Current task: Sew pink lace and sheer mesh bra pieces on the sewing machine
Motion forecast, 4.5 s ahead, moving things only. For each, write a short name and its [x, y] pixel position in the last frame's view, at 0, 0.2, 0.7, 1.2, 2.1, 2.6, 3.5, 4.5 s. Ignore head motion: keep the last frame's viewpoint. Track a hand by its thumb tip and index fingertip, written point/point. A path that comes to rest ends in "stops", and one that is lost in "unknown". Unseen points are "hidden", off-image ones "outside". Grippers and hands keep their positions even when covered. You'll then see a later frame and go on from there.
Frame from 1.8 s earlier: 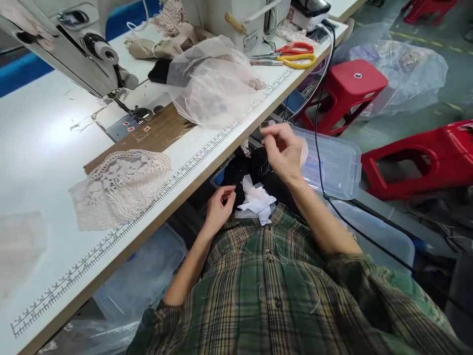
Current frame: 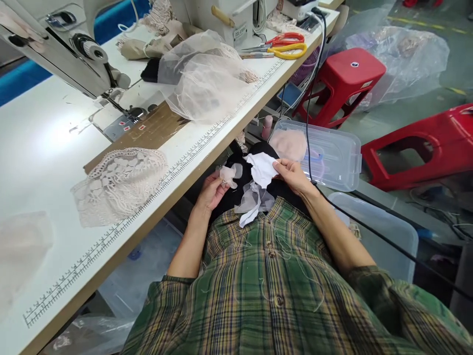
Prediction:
large sheer pink mesh pieces: [205, 79] [205, 79] [205, 79] [205, 79] [205, 79] [197, 83] [218, 162] [202, 194]
narrow sheer pink mesh scrap: [230, 176] [230, 173] [250, 175] [301, 141] [126, 105] [128, 131] stops
white paper label with writing: [262, 167] [254, 179] [254, 179] [254, 179] [254, 179] [254, 179] hidden [249, 163]
white string loop: hidden hidden hidden [236, 191] [236, 200] [239, 199] hidden [237, 199]
left hand: [229, 175]/[227, 172] [231, 181]/[228, 172] [238, 182]/[234, 179] [233, 187]/[230, 185] [238, 195]/[240, 192] [236, 194]/[238, 192] [220, 205]/[226, 150] [222, 188]/[210, 196]
right hand: [270, 165]/[268, 169] [265, 169]/[265, 161] [264, 156]/[260, 159] [327, 125]/[325, 132] [105, 24]/[103, 42] [200, 126]/[195, 98] [219, 159]/[219, 159] [254, 163]/[255, 169]

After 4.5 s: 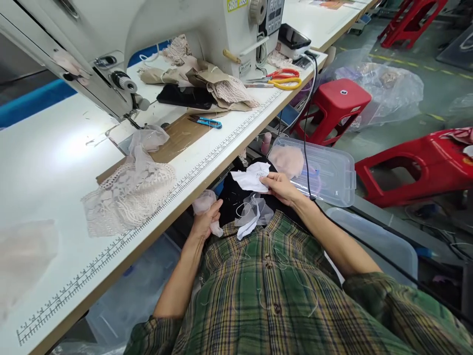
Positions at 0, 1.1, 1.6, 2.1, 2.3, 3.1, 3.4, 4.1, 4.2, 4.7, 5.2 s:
large sheer pink mesh pieces: [206, 206] [224, 213] [216, 202] [217, 197] [218, 195] [224, 194] [229, 194] [225, 187] stops
white paper label with writing: [251, 177] [240, 184] [248, 191] [210, 160] [200, 156] [196, 153] stops
pen: [259, 85] [259, 85] [259, 85] [259, 85] [259, 85] [253, 84] [261, 61] [222, 119] [222, 123] [225, 131] [225, 132]
left hand: [226, 200]/[214, 208] [245, 206]/[238, 203] [235, 196]/[227, 204] unknown
right hand: [256, 178]/[257, 183] [238, 173]/[240, 181] [240, 185]/[249, 187] [205, 144]/[206, 142] [201, 146]/[197, 144] [249, 89]/[255, 91] [260, 74]/[270, 69] [205, 114]/[203, 124] [196, 125]/[197, 135] [210, 142]/[211, 152] [213, 136]/[215, 148]

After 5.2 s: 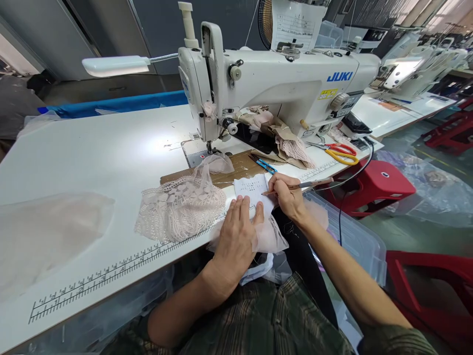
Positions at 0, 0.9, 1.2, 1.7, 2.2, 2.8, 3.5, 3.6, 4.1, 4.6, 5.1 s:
large sheer pink mesh pieces: [268, 235] [268, 234] [266, 230] [263, 232] [259, 235] [198, 222] [234, 246] [245, 249] [259, 235] [280, 228] [298, 273]
white paper label with writing: [253, 192] [253, 192] [253, 192] [253, 192] [253, 192] [253, 192] [292, 206] [296, 224] [269, 253] [270, 240] [281, 253]
pen: [290, 187] [298, 186] [304, 160] [265, 155] stops
small translucent mesh piece: [277, 268] [277, 268] [277, 268] [277, 268] [276, 273] [279, 191] [318, 218] [336, 227] [286, 245] [299, 261] [316, 283]
left hand: [251, 223]/[261, 204] [249, 223]/[261, 204] [254, 220]/[264, 205] [259, 219]/[262, 202] [257, 235]/[263, 208] [224, 208]/[228, 220] [259, 252]/[255, 238] [268, 269]/[263, 235] [274, 245]/[279, 244] [279, 238]/[287, 229] [287, 260]/[286, 240]
right hand: [276, 184]/[273, 195] [282, 183]/[280, 194] [289, 153]/[288, 154] [301, 228]/[296, 233] [287, 279]/[296, 281] [293, 178]/[286, 171] [295, 225]/[292, 237] [308, 248]/[300, 255] [279, 261]/[278, 253] [274, 259]/[266, 249] [290, 262]/[289, 270]

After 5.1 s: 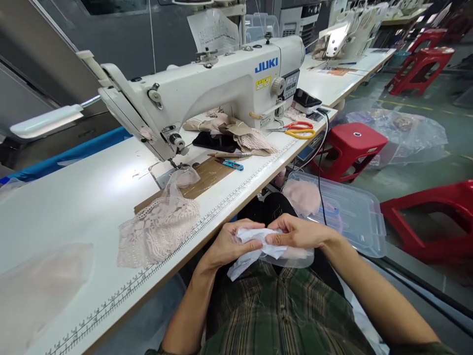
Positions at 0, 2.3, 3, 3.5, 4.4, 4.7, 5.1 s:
large sheer pink mesh pieces: [277, 253] [274, 248] [261, 250] [265, 241] [265, 267] [264, 249] [276, 216]
white paper label with writing: [260, 241] [252, 243] [247, 241] [252, 235] [260, 249] [264, 246] [275, 228]
thin white elastic band: hidden [266, 108] [281, 208] [263, 232] [271, 253] [273, 254] [263, 232]
left hand: [264, 245]/[264, 227] [248, 247]/[245, 246] [244, 246]/[241, 240] [257, 239]/[254, 233] [262, 244]/[267, 242] [259, 247]/[262, 241] [251, 228]/[242, 244]
right hand: [265, 246]/[272, 254] [263, 107]/[261, 104] [280, 211]/[272, 195] [258, 245]/[254, 230] [266, 250]/[258, 256] [268, 250]/[262, 256] [276, 231]/[268, 234]

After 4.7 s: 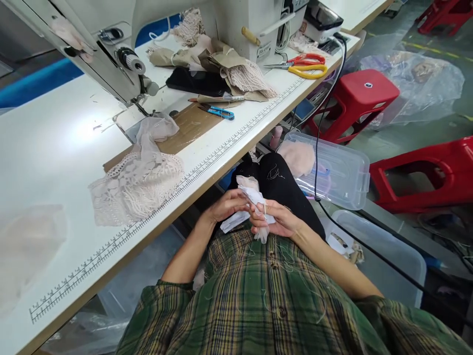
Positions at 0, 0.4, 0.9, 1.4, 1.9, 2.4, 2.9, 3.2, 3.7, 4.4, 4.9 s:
large sheer pink mesh pieces: [255, 205] [271, 172] [265, 191] [259, 190] [253, 190] [256, 191] [250, 183] [257, 190] [263, 189] [274, 176] [264, 190]
white paper label with writing: [256, 202] [268, 184] [265, 189] [264, 193] [259, 187] [265, 191] [247, 184] [252, 182] [258, 185] [289, 198] [280, 201]
thin white elastic band: [265, 209] [255, 189] [256, 201] hidden hidden hidden hidden hidden [258, 201] hidden hidden
left hand: [250, 203]/[254, 198] [242, 185]/[233, 201] [267, 208]/[270, 200] [271, 199]/[270, 190] [261, 195]/[255, 199] [263, 198]/[260, 199] [257, 198]/[258, 193] [256, 193]/[254, 197] [256, 203]/[252, 196] [232, 174]/[226, 177] [266, 193]/[262, 186]
right hand: [259, 206]/[253, 211] [270, 186]/[260, 191] [267, 189]/[258, 203] [273, 189]/[263, 201] [265, 188]/[264, 186] [268, 185]/[261, 188] [261, 201]/[259, 201] [253, 204]/[261, 194] [264, 195]/[266, 191] [283, 188]/[275, 186] [272, 190]/[259, 197]

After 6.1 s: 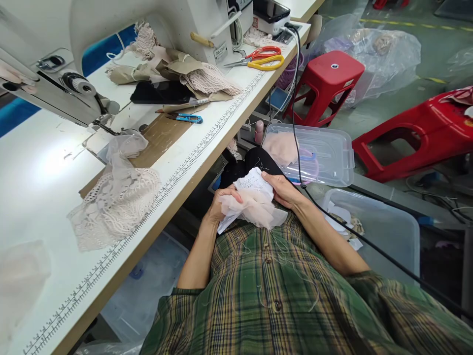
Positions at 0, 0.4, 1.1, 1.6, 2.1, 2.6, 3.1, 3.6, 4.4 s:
large sheer pink mesh pieces: [253, 209] [252, 203] [241, 197] [234, 193] [246, 201] [251, 203] [245, 186] [238, 182] [232, 196]
white paper label with writing: [254, 183] [255, 182] [267, 169] [248, 184] [248, 187] [247, 191] [246, 180] [232, 177] [229, 187]
left hand: [241, 201]/[240, 205] [245, 196]/[244, 192] unknown
right hand: [261, 174]/[257, 186] [261, 178]/[252, 185] [276, 163]/[268, 168] [255, 177]/[252, 180] [250, 178]/[249, 184] [242, 192]/[245, 192] [247, 180]/[250, 180] [242, 190]/[236, 185] [246, 177]/[246, 175]

